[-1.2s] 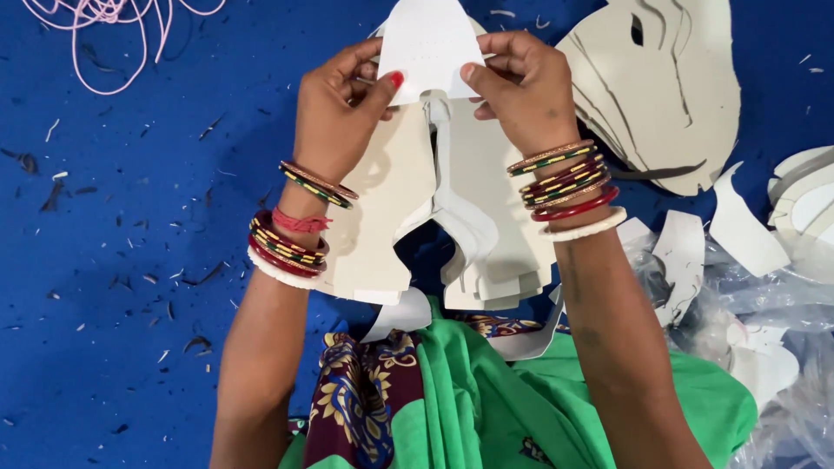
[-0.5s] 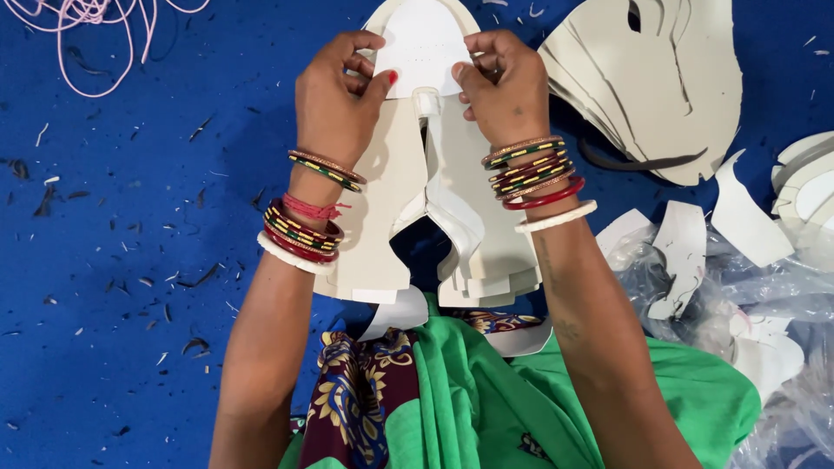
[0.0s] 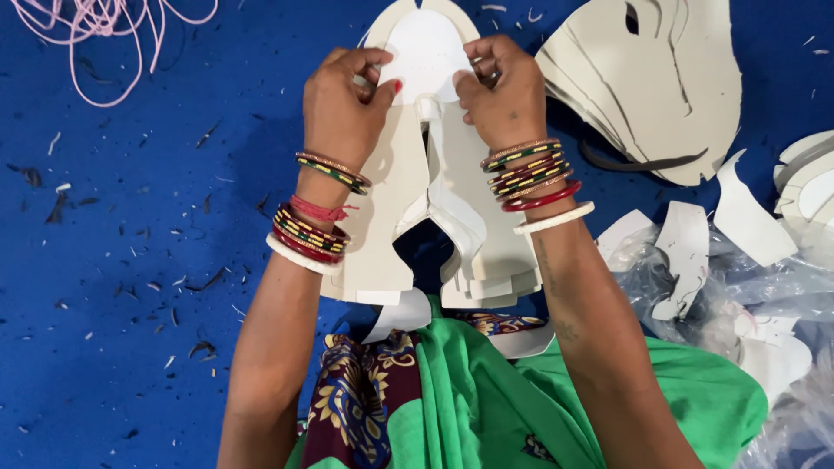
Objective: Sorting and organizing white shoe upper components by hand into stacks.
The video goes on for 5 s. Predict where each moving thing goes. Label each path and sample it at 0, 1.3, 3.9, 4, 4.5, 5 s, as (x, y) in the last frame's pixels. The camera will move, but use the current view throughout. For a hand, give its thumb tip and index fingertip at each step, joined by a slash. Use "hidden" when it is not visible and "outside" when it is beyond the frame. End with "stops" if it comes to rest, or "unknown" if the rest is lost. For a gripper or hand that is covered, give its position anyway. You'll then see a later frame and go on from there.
white rounded toe cap piece: (425, 56) (442, 68) (587, 160) stops
long white notched shoe panel: (624, 233) (624, 233) (653, 301) (664, 302) (685, 315) (729, 302)
left hand: (394, 85)/(386, 58) (404, 108)/(394, 71) (430, 224)/(434, 200) (478, 247)/(480, 225) (619, 318)/(634, 292) (658, 325)/(677, 293)
right hand: (457, 74)/(465, 56) (516, 51)/(473, 28) (631, 295)/(653, 276) (648, 294)/(672, 286) (653, 313)/(697, 287) (719, 318)/(672, 304)

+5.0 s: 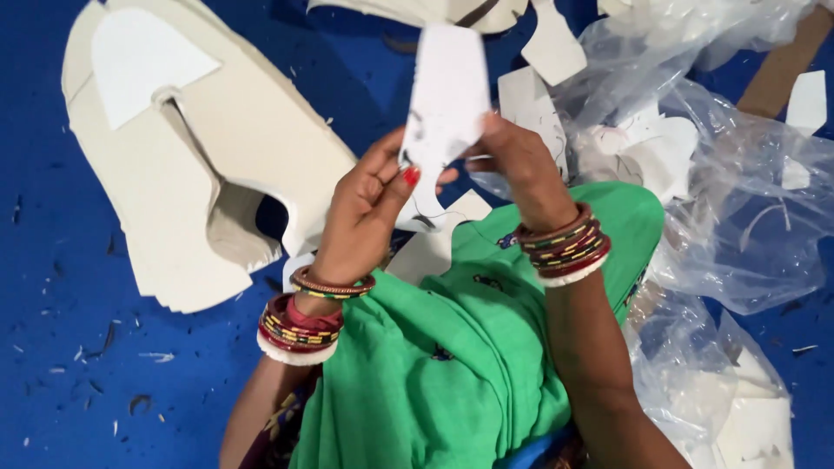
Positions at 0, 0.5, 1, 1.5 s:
long white notched shoe panel: (443, 111) (521, 83) (463, 106) (470, 50)
left hand: (415, 173)/(422, 125) (398, 181)/(382, 127) (417, 215)/(427, 191) (432, 209)/(399, 148)
right hand: (500, 120)/(462, 129) (518, 115)/(523, 110) (488, 114)/(482, 106) (505, 63)/(498, 33)

